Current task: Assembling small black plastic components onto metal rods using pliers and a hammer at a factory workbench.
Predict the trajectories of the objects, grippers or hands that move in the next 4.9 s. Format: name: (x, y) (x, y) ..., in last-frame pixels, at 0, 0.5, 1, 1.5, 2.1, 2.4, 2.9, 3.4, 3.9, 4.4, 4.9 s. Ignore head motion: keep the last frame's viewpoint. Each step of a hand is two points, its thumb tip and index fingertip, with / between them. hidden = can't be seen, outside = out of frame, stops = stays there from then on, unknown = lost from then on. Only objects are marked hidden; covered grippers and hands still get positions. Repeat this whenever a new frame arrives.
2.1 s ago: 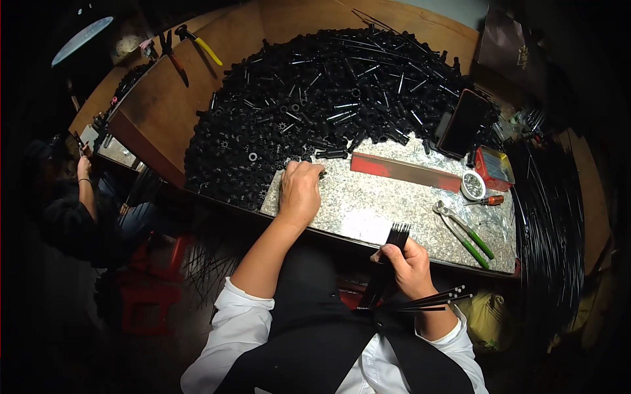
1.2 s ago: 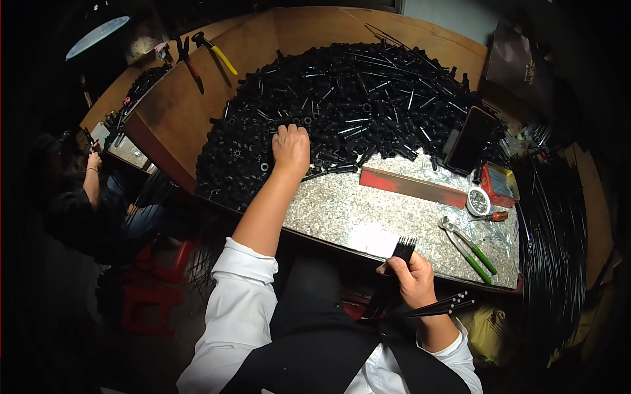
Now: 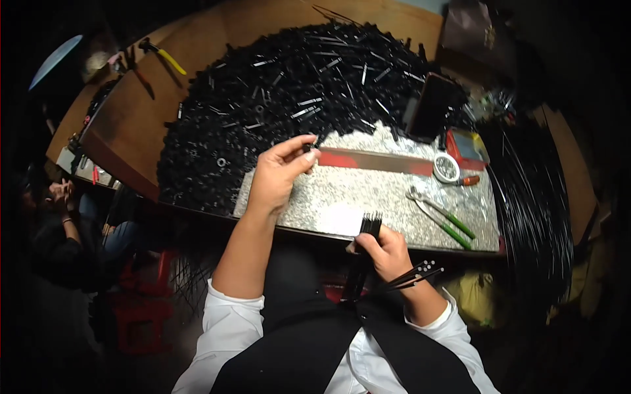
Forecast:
small black plastic notch piece: (311, 149) (346, 199) (344, 202) hidden hidden hidden hidden hidden hidden hidden hidden
left hand: (314, 154)/(314, 139) (341, 200)/(350, 184) (341, 201)/(348, 185) (227, 113)/(226, 116) (186, 115)/(193, 110) (187, 114)/(189, 115) (246, 144)/(245, 144) (285, 176)/(285, 158) (328, 194)/(329, 182) (335, 197)/(339, 180) (335, 195)/(341, 177)

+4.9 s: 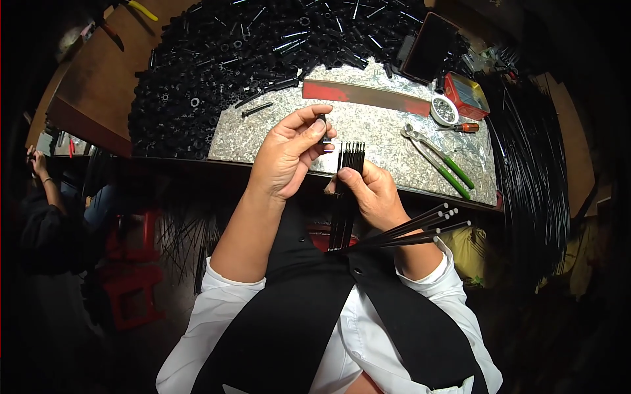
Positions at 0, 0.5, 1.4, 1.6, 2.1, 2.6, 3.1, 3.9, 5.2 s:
small black plastic notch piece: (323, 131) (326, 129) (332, 136) (335, 136) (338, 138) (338, 141) (333, 143) (323, 142) (325, 142)
left hand: (319, 126)/(326, 107) (318, 125)/(327, 107) (328, 131)/(336, 116) (326, 136)/(336, 125) (338, 155)/(340, 135) (333, 159)/(343, 143) (332, 158)/(341, 149) (314, 156)/(334, 148) (314, 155)/(334, 146)
right hand: (342, 170)/(336, 180) (342, 170)/(336, 179) (337, 171)/(333, 179) (338, 172)/(334, 178) (338, 175)/(335, 176) (337, 180)/(336, 179) (332, 182)/(339, 184) (329, 177)/(333, 183) (329, 183)/(332, 186)

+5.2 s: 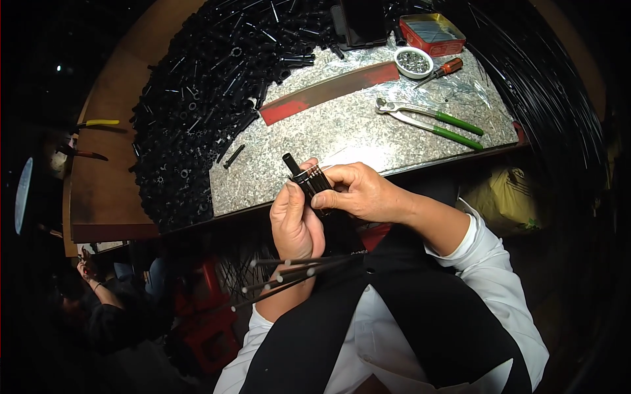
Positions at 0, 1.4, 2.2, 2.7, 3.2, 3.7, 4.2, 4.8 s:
small black plastic notch piece: (293, 166) (314, 171) (313, 155) (315, 158) (321, 159) hidden hidden hidden
black plastic runner sleeve: hidden hidden hidden (304, 69) (318, 131) (298, 134) (296, 145) (307, 137)
left hand: (286, 186)/(306, 164) (306, 188)/(328, 167) (303, 172)/(327, 148) (305, 171)/(330, 150) (309, 171)/(335, 152) (308, 171)/(341, 161) (313, 170)/(343, 160) (304, 168)/(333, 155)
right hand: (314, 203)/(322, 202) (329, 200)/(323, 201) (311, 57)/(315, 51) (311, 77)/(308, 61) (333, 131)/(315, 119) (296, 138)/(282, 105) (302, 149)/(278, 128) (311, 157)/(290, 106)

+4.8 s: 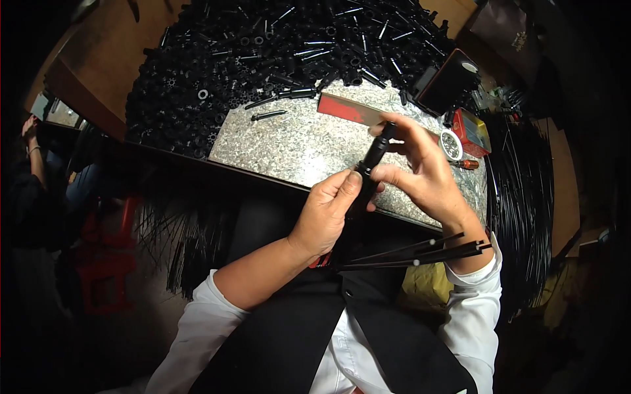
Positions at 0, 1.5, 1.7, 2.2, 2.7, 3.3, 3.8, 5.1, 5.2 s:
bundle of black metal umbrella ribs: (345, 234) (337, 229) (337, 228) (336, 231) (336, 225) (338, 222) (333, 222) (280, 196) (280, 196)
black plastic runner sleeve: (377, 151) (349, 143) (343, 141) (341, 141) (334, 140) (336, 142) (327, 142) (273, 124) (271, 124)
left hand: (356, 173)/(379, 177) (332, 168)/(358, 168) (329, 163)/(352, 157) (329, 168)/(351, 160) (327, 176)/(349, 158) (327, 171)/(354, 161) (320, 173)/(346, 156) (281, 152)/(273, 137) (279, 153)/(270, 137)
right hand: (375, 170)/(383, 118) (346, 187)/(365, 160) (342, 181)/(348, 179) (337, 192)/(335, 202) (343, 187)/(333, 199) (348, 184)/(335, 198) (345, 189)/(338, 206) (283, 173)/(298, 177) (282, 174)/(298, 178)

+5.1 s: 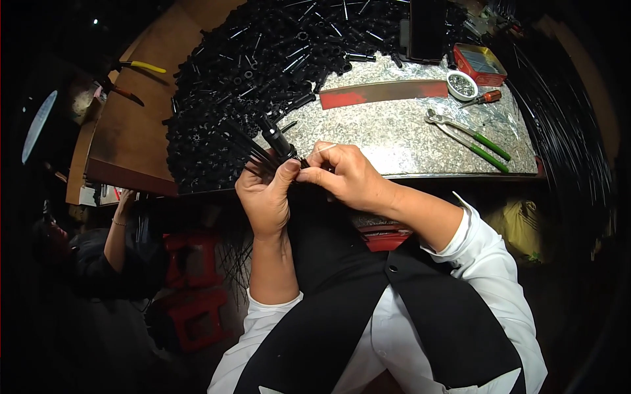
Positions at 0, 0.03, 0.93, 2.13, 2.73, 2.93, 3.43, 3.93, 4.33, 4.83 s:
bundle of black metal umbrella ribs: (308, 193) (308, 193) (310, 196) (298, 204) (299, 202) (300, 203) (298, 200) (328, 202) (329, 203) (315, 212)
black plastic runner sleeve: (277, 139) (276, 139) (272, 144) (255, 157) (255, 165) (253, 168) (241, 173) (256, 171) (288, 181) (286, 190)
green-handled pincer pliers: (467, 139) (467, 139) (467, 139) (467, 139) (467, 139) (467, 139) (467, 139) (464, 136) (442, 128) (391, 151)
left hand: (293, 158)/(282, 149) (292, 159)/(281, 149) (282, 164)/(275, 148) (280, 161)/(265, 147) (289, 169)/(276, 162) (288, 172)/(276, 164) (282, 166)/(269, 146) (297, 163)/(294, 168) (328, 183)/(324, 182) (323, 228)/(313, 172)
right hand: (303, 174)/(320, 172) (303, 175)/(320, 173) (297, 172)/(314, 177) (289, 174)/(300, 176) (292, 182)/(306, 181) (291, 185)/(303, 179) (363, 174)/(369, 150) (461, 149)/(475, 143) (448, 154)/(466, 150) (398, 150)/(416, 136)

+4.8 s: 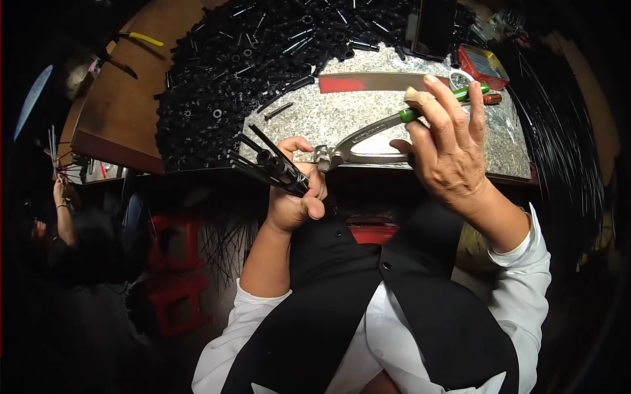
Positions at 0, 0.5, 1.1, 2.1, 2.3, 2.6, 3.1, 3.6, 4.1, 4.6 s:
bundle of black metal umbrella ribs: (308, 195) (312, 189) (305, 189) (314, 193) (313, 183) (316, 187) (311, 182) (319, 184) (315, 186) (330, 188)
black plastic runner sleeve: (279, 169) (294, 165) (285, 164) (303, 171) (306, 158) (310, 158) (302, 155) (309, 164) (301, 160) (329, 165)
green-handled pincer pliers: (392, 138) (387, 166) (378, 170) (378, 217) (382, 195) (384, 207) (381, 197) (388, 184) (396, 185) (403, 189)
left hand: (316, 211)/(308, 153) (337, 198)/(320, 154) (326, 197)/(315, 155) (344, 214)/(336, 178) (347, 203)/(336, 170) (334, 210)/(342, 169) (329, 205)/(331, 151) (355, 211)/(335, 174) (336, 206)/(324, 156) (370, 202)/(335, 166)
right hand: (400, 138)/(419, 125) (407, 172)/(415, 159) (407, 171)/(408, 161) (394, 243)/(397, 243) (400, 219)/(399, 183) (402, 211)/(404, 219) (399, 211)/(388, 204) (400, 206)/(413, 183) (421, 199)/(429, 179) (421, 191)/(442, 183)

